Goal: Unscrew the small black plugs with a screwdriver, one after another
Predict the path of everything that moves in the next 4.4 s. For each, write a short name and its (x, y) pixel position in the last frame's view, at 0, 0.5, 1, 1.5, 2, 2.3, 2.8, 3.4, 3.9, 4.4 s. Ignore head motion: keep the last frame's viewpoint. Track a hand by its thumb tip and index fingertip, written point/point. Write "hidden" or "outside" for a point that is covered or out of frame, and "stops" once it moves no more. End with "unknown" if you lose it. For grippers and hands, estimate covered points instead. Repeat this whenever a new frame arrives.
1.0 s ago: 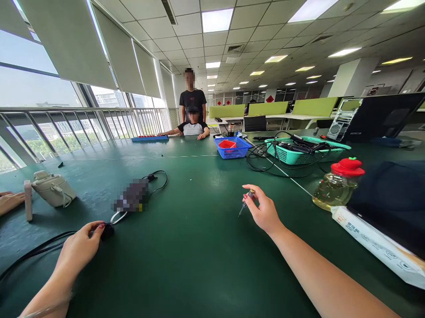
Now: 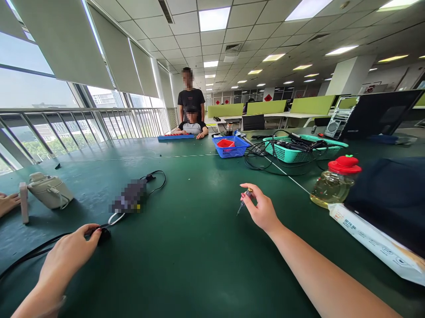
left hand: (100, 228)/(97, 227) (104, 226)/(101, 224) (102, 229)/(99, 226) (114, 230)/(97, 243) unknown

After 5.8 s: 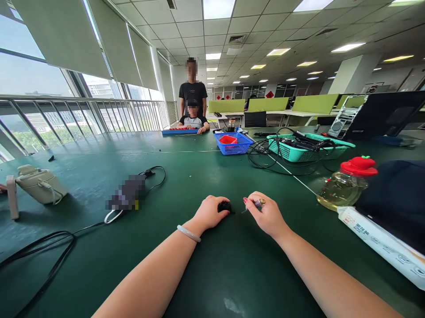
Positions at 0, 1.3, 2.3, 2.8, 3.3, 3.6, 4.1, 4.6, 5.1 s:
small screwdriver with clear handle: (254, 205) (248, 207) (246, 211) (248, 211) (248, 213) (248, 213) (248, 214) (244, 219) (244, 221)
right hand: (246, 198)/(251, 211) (242, 203)/(242, 208) (240, 208)/(241, 215) (240, 206)/(241, 214) (241, 209)/(242, 218) (243, 209)/(243, 219) (242, 211)/(243, 220) (238, 215)/(239, 224) (237, 216)/(238, 225)

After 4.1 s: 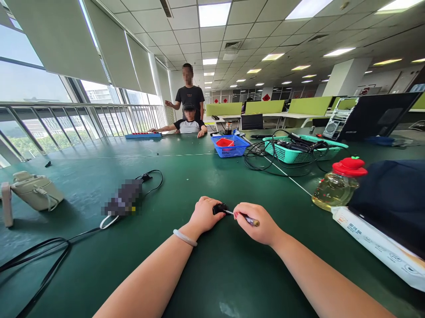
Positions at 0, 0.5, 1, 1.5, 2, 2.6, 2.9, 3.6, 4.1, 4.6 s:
small screwdriver with clear handle: (243, 216) (239, 222) (239, 224) (239, 225) (245, 215) (247, 214) (240, 225) stops
right hand: (237, 213)/(238, 222) (233, 218)/(234, 226) (232, 219)/(234, 228) (232, 220)/(233, 229) (238, 209)/(241, 219) (240, 207)/(243, 219) (232, 220)/(235, 229) (231, 220)/(236, 227) stops

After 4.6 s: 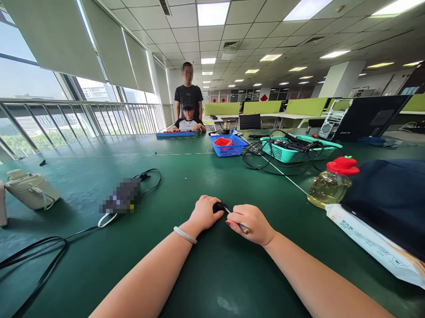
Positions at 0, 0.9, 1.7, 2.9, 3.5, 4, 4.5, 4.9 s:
small screwdriver with clear handle: (238, 222) (241, 203) stops
left hand: (222, 212)/(221, 207) (227, 216)/(219, 204) (227, 217)/(226, 203) (223, 216)/(224, 208) (223, 216)/(228, 206) stops
right hand: (227, 219)/(233, 226) (240, 196)/(235, 204) (245, 191)/(243, 200) (244, 195)/(243, 199) (244, 194)/(243, 199) stops

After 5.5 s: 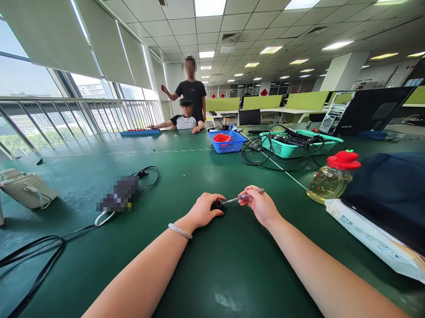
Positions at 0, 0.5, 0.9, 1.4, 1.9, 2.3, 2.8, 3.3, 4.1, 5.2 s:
left hand: (221, 213)/(225, 200) (221, 212)/(221, 196) (220, 211)/(220, 202) (224, 217)/(220, 207) (224, 217)/(220, 207) (224, 217)/(220, 207) (225, 217)/(220, 207) (225, 217)/(221, 207) (225, 215)/(225, 205) (225, 214)/(225, 204)
right hand: (243, 189)/(245, 192) (243, 192)/(242, 196) (241, 191)/(242, 194) (244, 184)/(248, 178) (244, 184)/(247, 179) (241, 186)/(245, 184) (244, 189)/(248, 183) (244, 186)/(247, 184) (245, 187)/(249, 184) (247, 186)/(252, 183)

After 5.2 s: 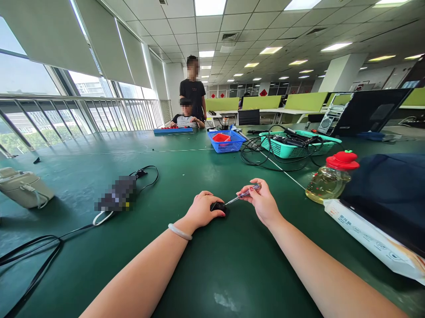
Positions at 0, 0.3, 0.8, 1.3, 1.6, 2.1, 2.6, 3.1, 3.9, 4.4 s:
small screwdriver with clear handle: (244, 194) (245, 195) (243, 195) (239, 199) (231, 217) (231, 219) (232, 215) (244, 194) (240, 195) (239, 198)
right hand: (247, 186)/(252, 183) (248, 185)/(253, 184) (247, 184)/(252, 185) (235, 197)/(240, 197) (221, 219)/(225, 221) (222, 219)/(225, 226) (224, 215)/(225, 221) (237, 191)/(238, 196) (237, 192)/(239, 184) (240, 191)/(243, 184)

